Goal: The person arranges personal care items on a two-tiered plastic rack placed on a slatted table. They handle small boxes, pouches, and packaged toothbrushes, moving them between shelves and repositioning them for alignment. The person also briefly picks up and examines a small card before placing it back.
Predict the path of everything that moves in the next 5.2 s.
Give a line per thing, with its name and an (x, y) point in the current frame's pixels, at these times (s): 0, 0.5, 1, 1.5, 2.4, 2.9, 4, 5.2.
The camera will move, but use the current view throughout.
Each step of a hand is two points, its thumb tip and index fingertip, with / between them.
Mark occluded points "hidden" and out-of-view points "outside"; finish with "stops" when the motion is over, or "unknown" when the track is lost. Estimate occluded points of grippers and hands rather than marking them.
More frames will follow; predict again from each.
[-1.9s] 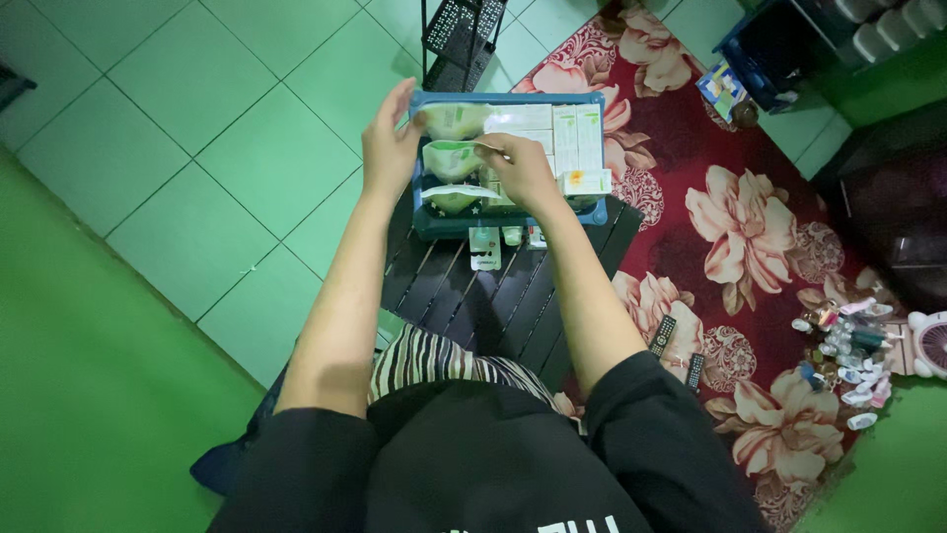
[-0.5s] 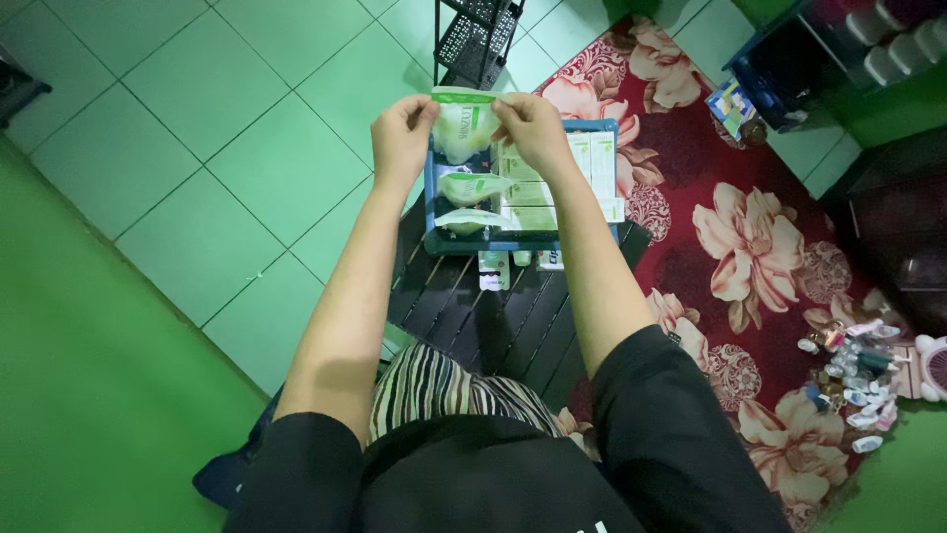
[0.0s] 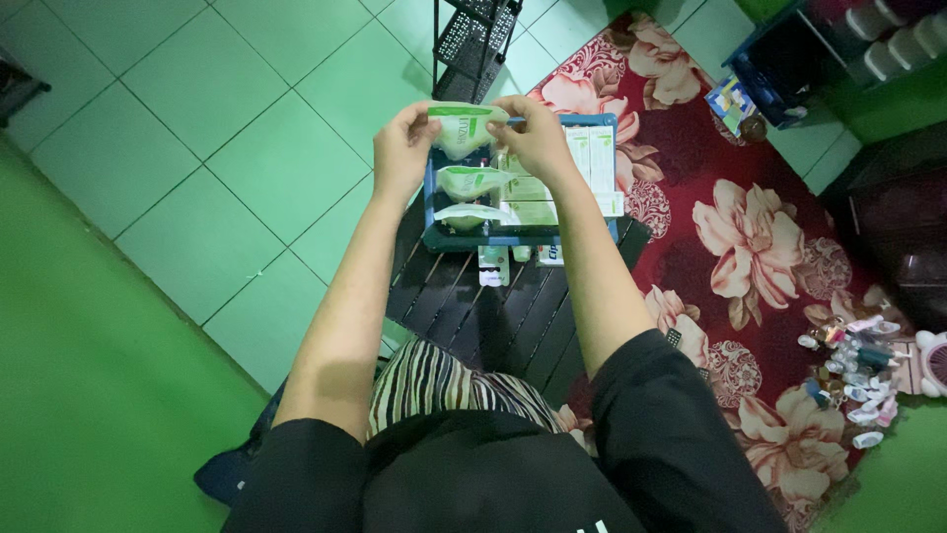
left hand: (438, 123)/(435, 108) (413, 176)/(408, 146) (421, 189)/(419, 182) (409, 220)/(412, 198) (441, 210)/(436, 203) (437, 207)/(432, 194) (450, 238)/(434, 202) (451, 259)/(418, 214)
right hand: (489, 127)/(491, 110) (520, 166)/(520, 132) (495, 182)/(488, 177) (521, 220)/(520, 192) (493, 207)/(488, 206) (489, 205)/(488, 192) (472, 227)/(481, 213) (571, 226)/(646, 197)

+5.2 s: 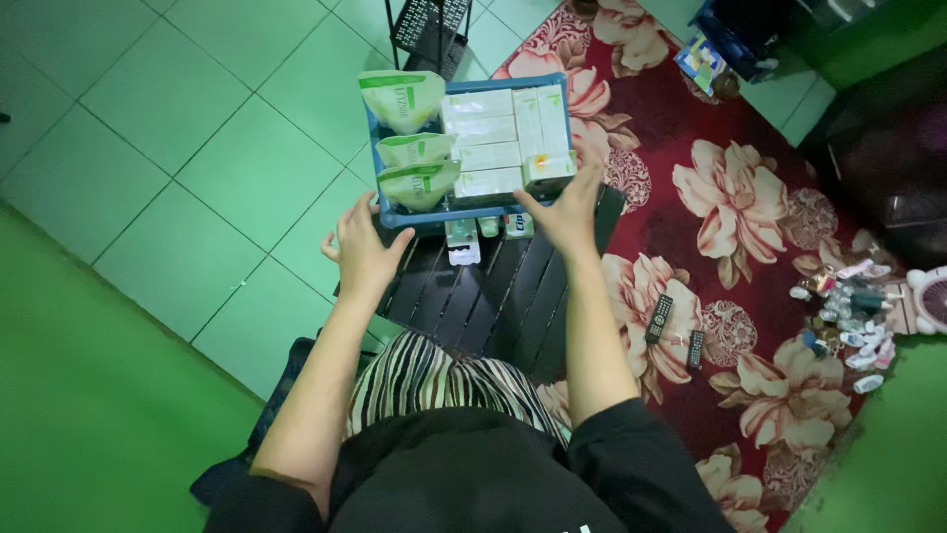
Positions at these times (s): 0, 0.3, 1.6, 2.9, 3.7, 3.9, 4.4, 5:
small white box with orange mark: (549, 169) (549, 169) (544, 168) (593, 174) (561, 180) (548, 176) stops
right hand: (522, 189)/(586, 150) (522, 184)/(571, 149) (543, 191)/(546, 151) (572, 195)/(601, 165) (587, 183)/(573, 158) (571, 181)/(561, 156) (562, 185)/(553, 155) (571, 185)/(558, 156)

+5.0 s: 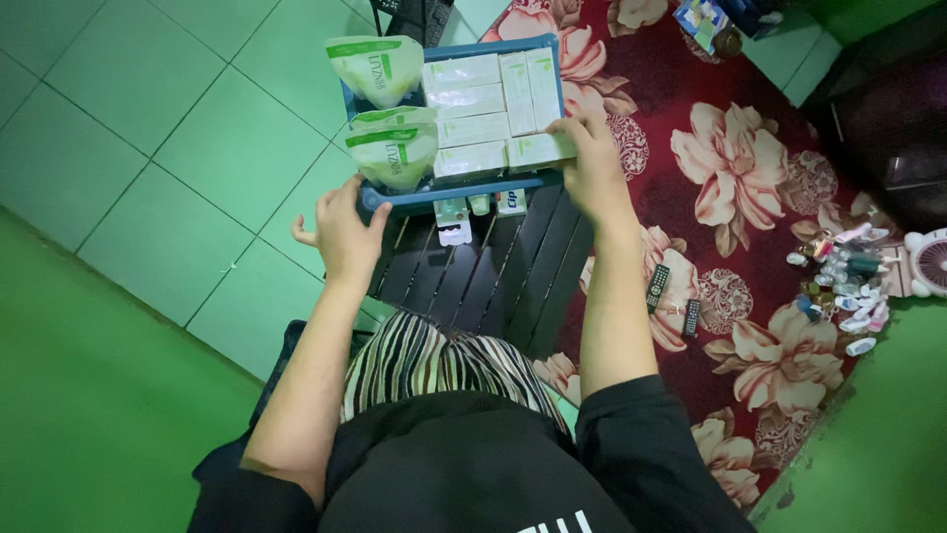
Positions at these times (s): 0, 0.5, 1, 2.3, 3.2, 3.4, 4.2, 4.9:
small white box with orange mark: (540, 150) (545, 153) (562, 142) (530, 145) stops
left hand: (389, 209)/(362, 181) (389, 211)/(362, 182) (389, 210)/(363, 182) (388, 209)/(366, 181) (388, 210)/(364, 181) (386, 210)/(363, 182) (342, 169)/(337, 138) (360, 127)/(357, 113)
right hand: (567, 160)/(554, 129) (570, 161)/(574, 122) (587, 151)/(600, 110) (442, 213)/(426, 177) (454, 211)/(432, 172) (494, 208)/(483, 170) (527, 166)/(536, 137) (427, 119)/(424, 119)

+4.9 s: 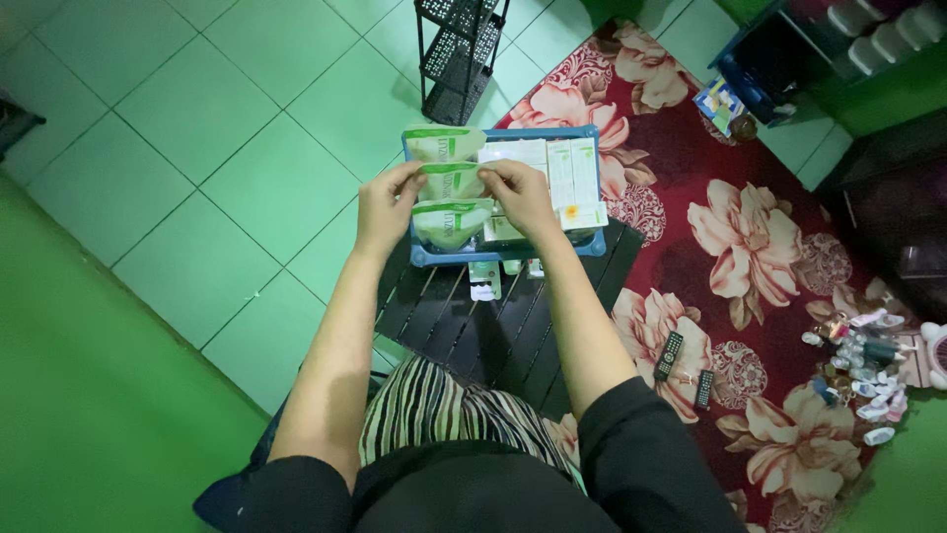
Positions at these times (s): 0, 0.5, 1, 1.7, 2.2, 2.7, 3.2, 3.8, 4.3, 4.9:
left hand: (422, 176)/(421, 163) (422, 174)/(421, 169) (421, 180)/(421, 171) (417, 196)/(424, 171) (417, 181)/(421, 168) (416, 194)/(422, 167) (396, 223)/(386, 196) (410, 239)/(401, 224) (410, 240)/(401, 222) (398, 236)/(393, 220)
right hand: (483, 175)/(479, 173) (480, 176)/(481, 176) (479, 181)/(477, 174) (481, 190)/(479, 169) (478, 178)/(479, 170) (478, 190)/(473, 164) (498, 210)/(503, 179) (499, 243)/(503, 218) (501, 244)/(503, 221) (513, 239)/(512, 223)

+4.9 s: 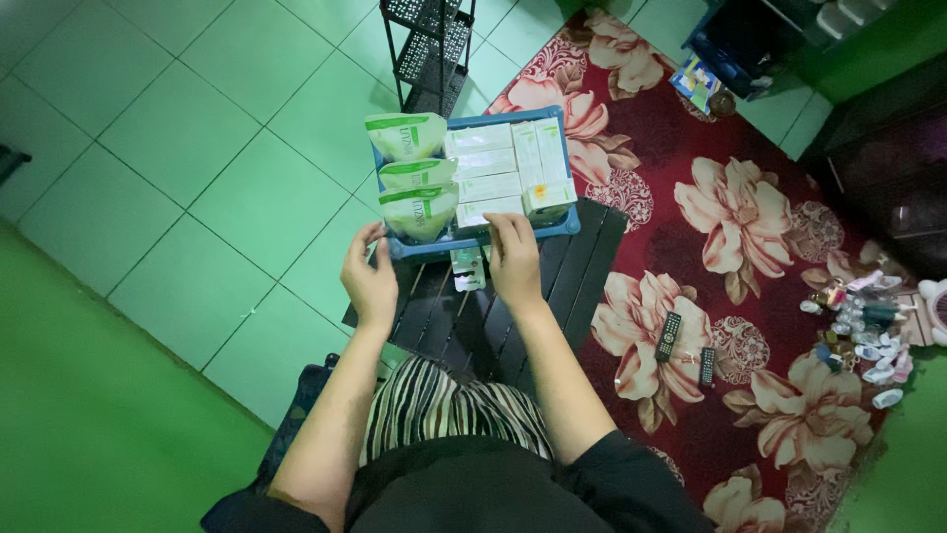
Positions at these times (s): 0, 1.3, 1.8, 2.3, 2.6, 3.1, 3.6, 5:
left hand: (383, 239)/(376, 224) (465, 279)/(441, 239) (456, 278)/(429, 236) stops
right hand: (492, 231)/(489, 215) (469, 271)/(480, 225) stops

